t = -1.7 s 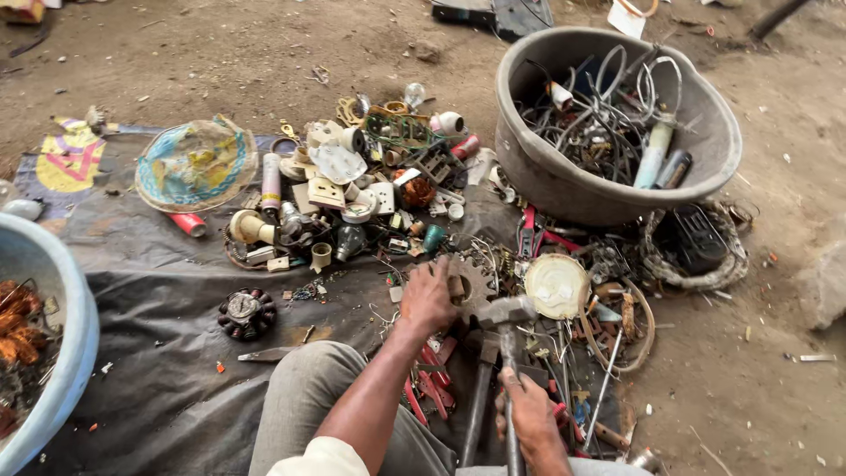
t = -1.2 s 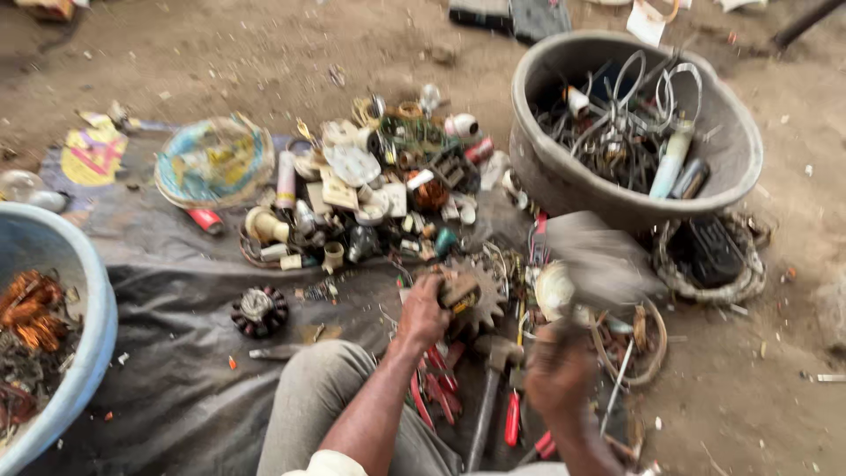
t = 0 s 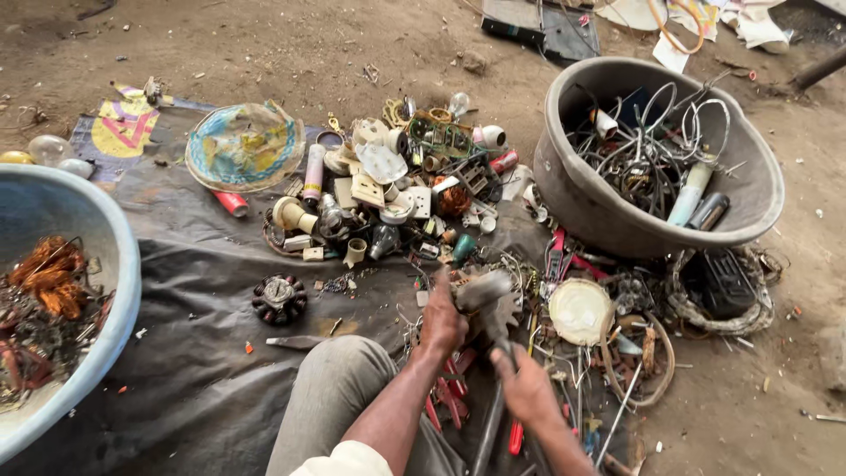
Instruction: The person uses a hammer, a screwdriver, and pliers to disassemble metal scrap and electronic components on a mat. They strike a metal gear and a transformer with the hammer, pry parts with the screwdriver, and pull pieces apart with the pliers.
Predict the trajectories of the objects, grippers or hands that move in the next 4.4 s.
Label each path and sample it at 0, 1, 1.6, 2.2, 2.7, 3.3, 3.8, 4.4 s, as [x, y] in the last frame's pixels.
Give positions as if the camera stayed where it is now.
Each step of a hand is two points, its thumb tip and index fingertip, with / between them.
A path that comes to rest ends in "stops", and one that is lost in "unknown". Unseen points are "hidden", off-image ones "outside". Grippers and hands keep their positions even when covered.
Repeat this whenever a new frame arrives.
large steel hammer: [494, 324] [512, 378] [515, 371] [535, 370] [563, 378] [545, 390] stops
small rusty transformer with copper coil: [461, 294] [467, 292] [478, 250] [484, 225] [500, 295] [489, 385] [487, 403] [472, 374]
left hand: [462, 318]/[441, 265] [462, 306]/[446, 280] [449, 306]/[440, 289] [474, 246]/[497, 216] [497, 288]/[490, 270] [466, 346]/[493, 377] [472, 353]/[487, 362] [457, 334]/[478, 343]
right hand: [499, 353]/[502, 350] [497, 402]/[501, 412] [508, 399]/[512, 388] [506, 375]/[534, 378] [515, 361]/[550, 335] [514, 409]/[518, 373] [519, 417]/[525, 417] [531, 385]/[520, 380]

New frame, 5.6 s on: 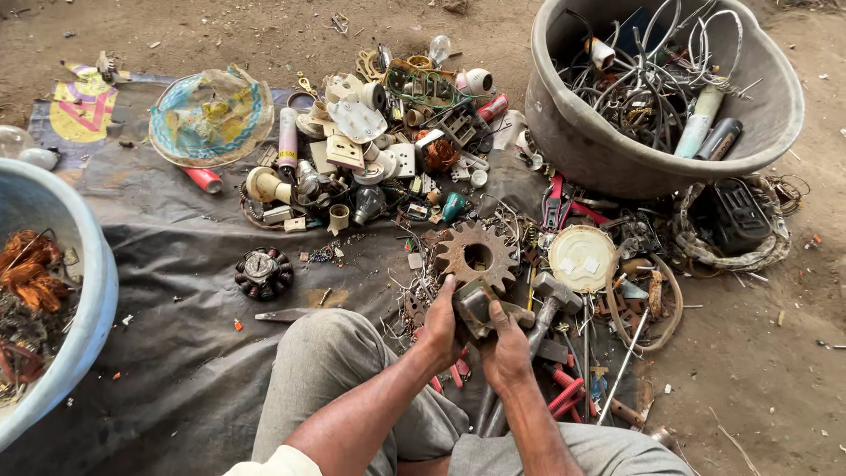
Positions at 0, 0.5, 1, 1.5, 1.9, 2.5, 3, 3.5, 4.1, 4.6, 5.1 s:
small rusty transformer with copper coil: [477, 308] [494, 303] [485, 230] [452, 241] [507, 177] [531, 210] [556, 212] [577, 203] [491, 222] [501, 221] [464, 276]
left hand: [449, 278]/[475, 289] [468, 291]/[475, 291] [403, 243]/[399, 238] [401, 240]/[395, 236] [395, 239]/[389, 235] [399, 242]/[389, 235] [392, 241]/[386, 235] [390, 241]/[389, 238] [394, 242]/[391, 239] [396, 244]/[393, 241] [425, 242]/[445, 254]
right hand: [497, 306]/[483, 296] [506, 304]/[495, 289] [466, 257]/[497, 215] [435, 256]/[467, 221] [459, 225]/[482, 196] [449, 243]/[471, 209] [443, 251]/[463, 222] [488, 235]/[521, 206] [478, 235]/[498, 203] [443, 250]/[456, 224] [472, 294]/[472, 263]

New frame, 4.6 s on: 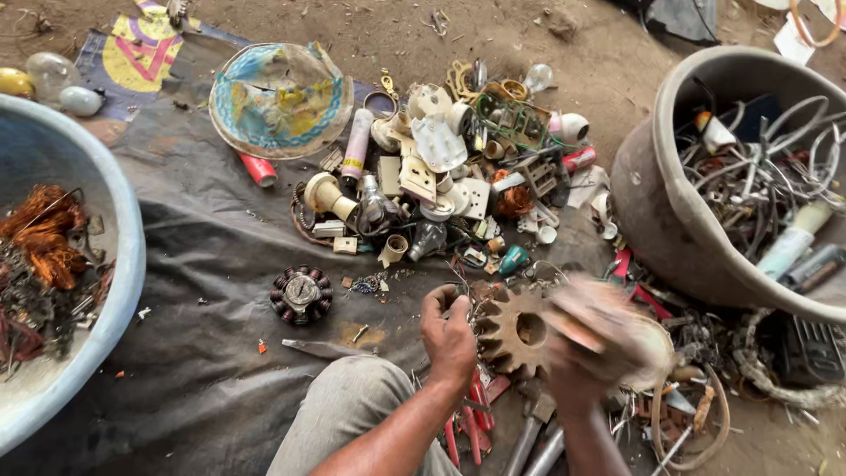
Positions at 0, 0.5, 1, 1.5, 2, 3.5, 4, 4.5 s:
small rusty transformer with copper coil: [595, 324] [524, 359] [513, 362] [502, 335] [466, 318] [502, 354] [486, 359] [492, 356]
red-handled flat screwdriver: hidden hidden hidden [475, 432] [474, 426] [538, 448] [536, 454] [525, 458]
left hand: [458, 301]/[453, 293] [486, 304]/[501, 319] [502, 323]/[521, 337] [495, 303]/[508, 313] [460, 289]/[467, 288] [492, 311]/[534, 322] [504, 331]/[517, 327] [496, 319]/[518, 330]
right hand: [516, 331]/[539, 308] [532, 386]/[534, 343] [538, 379]/[518, 366] [472, 441]/[491, 413] [481, 454]/[497, 421] [533, 475]/[552, 438] outside/[542, 444] outside/[543, 451]

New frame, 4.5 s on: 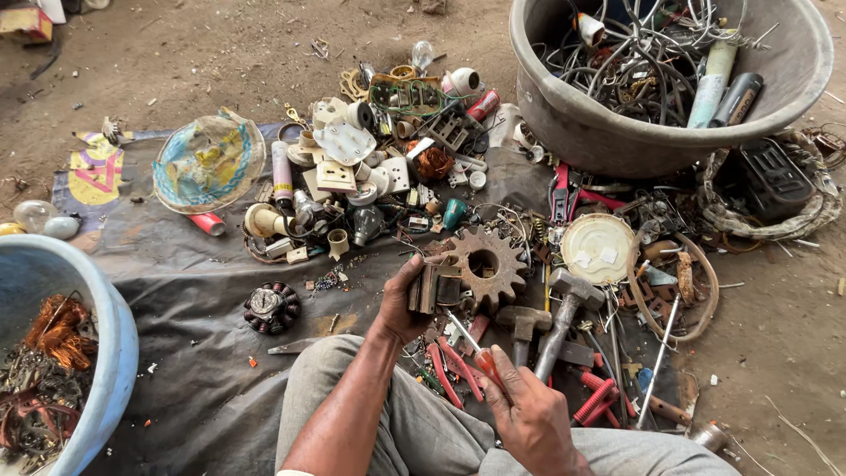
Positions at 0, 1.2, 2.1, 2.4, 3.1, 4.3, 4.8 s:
small rusty transformer with copper coil: [434, 287] [439, 291] [459, 304] [458, 319] [456, 309] [434, 287] [433, 287]
red-handled flat screwdriver: [484, 358] [501, 347] [491, 349] [522, 353] [520, 347] [483, 350] [478, 349]
left hand: [416, 254]/[454, 258] [426, 261]/[452, 252] [457, 284]/[453, 264] [465, 293]/[470, 282] [455, 277]/[466, 297] [414, 254]/[455, 257] [413, 259]/[450, 257]
right hand: [488, 382]/[497, 346] [501, 372]/[511, 336] [490, 371]/[495, 341] [526, 369]/[520, 345] [524, 364]/[519, 341] [490, 363]/[491, 341] [480, 368]/[491, 338]

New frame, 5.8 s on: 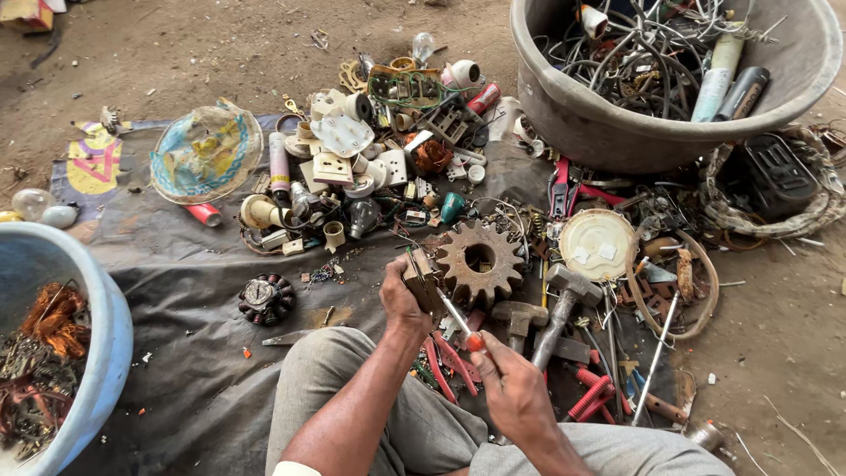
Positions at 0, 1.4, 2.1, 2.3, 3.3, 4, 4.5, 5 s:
small rusty transformer with copper coil: [423, 280] [411, 288] [400, 278] [420, 284] [454, 321] [443, 303] [441, 311] [443, 311]
red-handled flat screwdriver: [473, 341] [471, 340] [476, 337] [498, 321] [490, 308] [480, 319] [480, 313] [485, 312]
left hand: [402, 261]/[417, 256] [392, 273]/[407, 259] [372, 256]/[398, 244] [396, 258]/[424, 257] [444, 299]/[460, 293] [428, 259]/[460, 276] [437, 273]/[459, 285] [436, 273]/[457, 284]
right hand: [476, 356]/[484, 335] [473, 357]/[471, 333] [476, 352]/[463, 340] [474, 331]/[475, 334] [471, 318]/[467, 321] [471, 329]/[473, 313] [466, 334]/[472, 313] [470, 329]/[477, 323]

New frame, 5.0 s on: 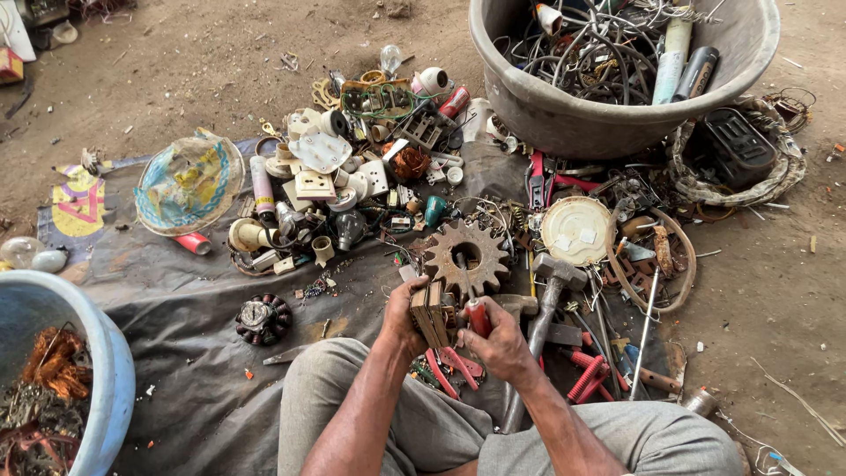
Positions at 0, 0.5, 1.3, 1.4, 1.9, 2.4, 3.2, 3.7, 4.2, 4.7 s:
small rusty transformer with copper coil: [434, 313] [408, 288] [408, 290] [404, 295] [402, 287] [405, 293] [432, 308] [436, 310] [400, 280] [409, 279]
red-handled flat screwdriver: [475, 309] [479, 322] [474, 327] [468, 331] [458, 326] [454, 331] [467, 315] [467, 307] [456, 321] hidden
red-handled pliers: [449, 369] [449, 369] [449, 369] [449, 369] [449, 369] [449, 369] [449, 369] [449, 369] [449, 369] [468, 344]
left hand: [424, 276]/[445, 286] [377, 262]/[400, 259] [377, 266]/[407, 257] [375, 270]/[405, 259] [372, 270]/[400, 263] [379, 274]/[410, 264] [413, 289]/[440, 266] [429, 274]/[439, 285] [385, 255]/[395, 258] [394, 252]/[405, 256]
right hand: [462, 328]/[468, 321] [481, 336]/[485, 310] [487, 347]/[481, 317] [473, 341]/[476, 314] [449, 343]/[456, 315] [451, 339]/[450, 318] [458, 325]/[448, 317] [446, 334]/[460, 306] [457, 347]/[467, 325] [478, 371]/[487, 358]

